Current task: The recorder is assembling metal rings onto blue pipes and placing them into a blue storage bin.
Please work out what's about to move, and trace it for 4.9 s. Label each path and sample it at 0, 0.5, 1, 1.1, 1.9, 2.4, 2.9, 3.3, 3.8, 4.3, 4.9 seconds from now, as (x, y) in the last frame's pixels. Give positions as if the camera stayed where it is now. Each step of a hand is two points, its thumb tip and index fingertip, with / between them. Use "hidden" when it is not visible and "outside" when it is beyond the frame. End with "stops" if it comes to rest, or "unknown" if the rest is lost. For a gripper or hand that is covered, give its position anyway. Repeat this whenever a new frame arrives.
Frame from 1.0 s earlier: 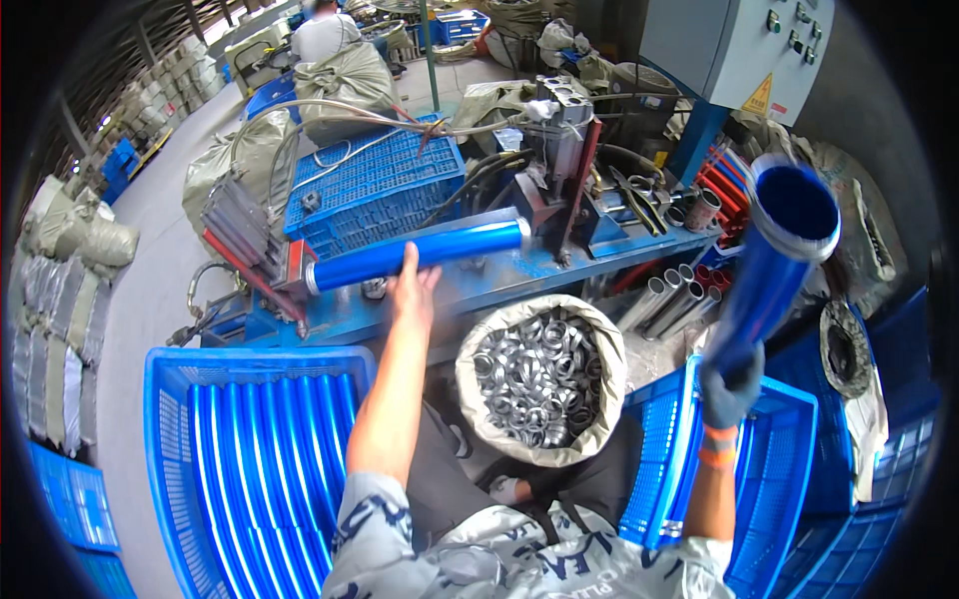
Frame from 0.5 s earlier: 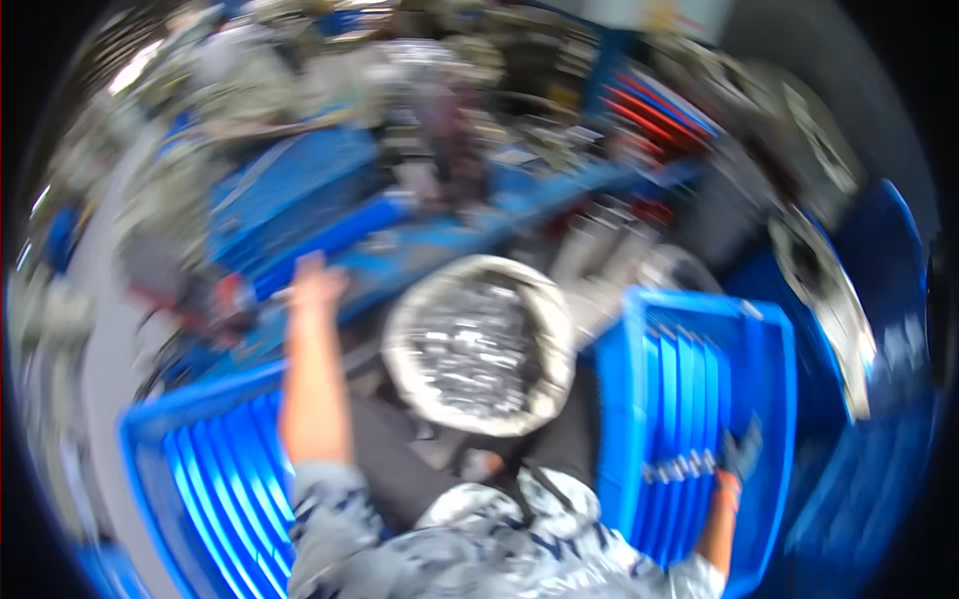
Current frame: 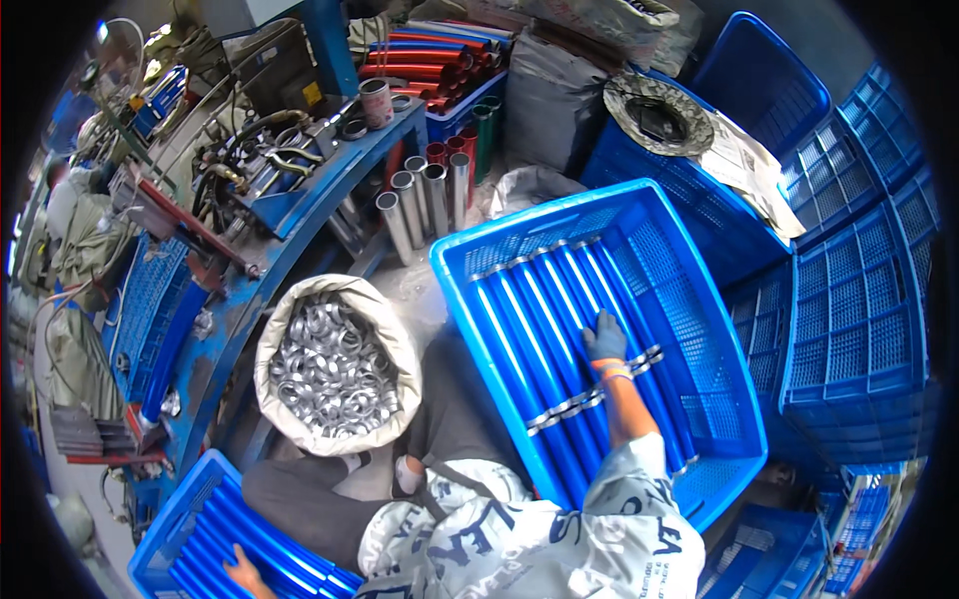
blue metal pipe: (171, 347) (171, 347) (171, 347) (171, 347) (171, 347) (171, 347) (171, 347) (171, 347) (171, 347) (171, 347) (133, 371)
blue metal pipe: hidden (270, 591) (202, 577) (191, 565) (258, 501) (271, 510) (205, 540) (237, 527) (241, 502) (229, 507) (218, 527)
silver metal ring: hidden hidden hidden hidden (316, 414) (288, 442) (128, 498) (166, 587) (173, 571) (185, 580) outside
silver metal ring: hidden hidden hidden hidden hidden hidden hidden (293, 349) (246, 435) (207, 451) (189, 474)
left hand: (236, 542)/(226, 557) (273, 579)/(262, 598) (226, 583)/(210, 589) (215, 565)/(195, 568) (249, 545)/(221, 517) (256, 554)/(230, 521) (228, 556)/(207, 539) (212, 539)/(205, 523) (212, 517)/(209, 500) (200, 532)/(202, 508) (199, 555)/(202, 539)
right hand: (589, 332)/(608, 310) (386, 340)/(382, 309) (367, 381)/(372, 369) (354, 384)/(363, 376) (320, 400)/(320, 410) (305, 461)/(280, 412) (306, 351)/(293, 330) (301, 374)/(298, 357) (280, 445)/(258, 396) (225, 420)/(205, 386) (150, 345)/(128, 333)

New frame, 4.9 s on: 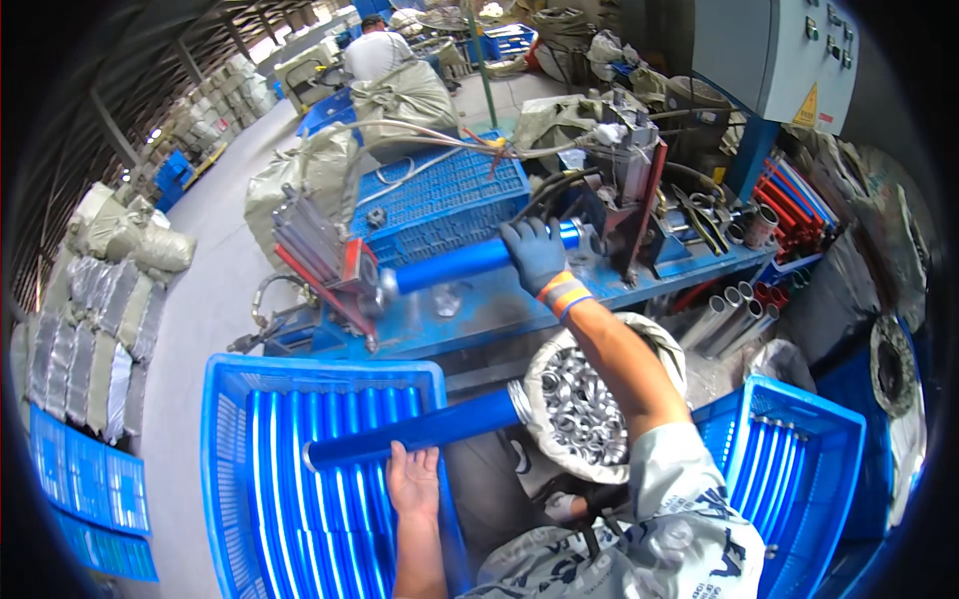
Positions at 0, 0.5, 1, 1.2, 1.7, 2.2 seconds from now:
blue metal pipe: (479, 258) (823, 308) (824, 493) (816, 503) (804, 489) (796, 485)
blue metal pipe: (420, 430) (469, 267) (466, 260) stops
silver metal ring: (310, 457) (374, 293) hidden hidden hidden hidden
silver metal ring: (520, 401) (571, 246) stops
left hand: (395, 444)/(407, 432) (478, 260)/(477, 264) (447, 270)/(452, 271) (417, 315)/(418, 313) (405, 465)/(382, 459) (393, 483)/(346, 477)
right hand: (522, 257)/(509, 228) (785, 392)/(815, 354) (811, 506)/(837, 497) (798, 530)/(821, 520) (789, 491)/(799, 495) (630, 400)/(636, 379)

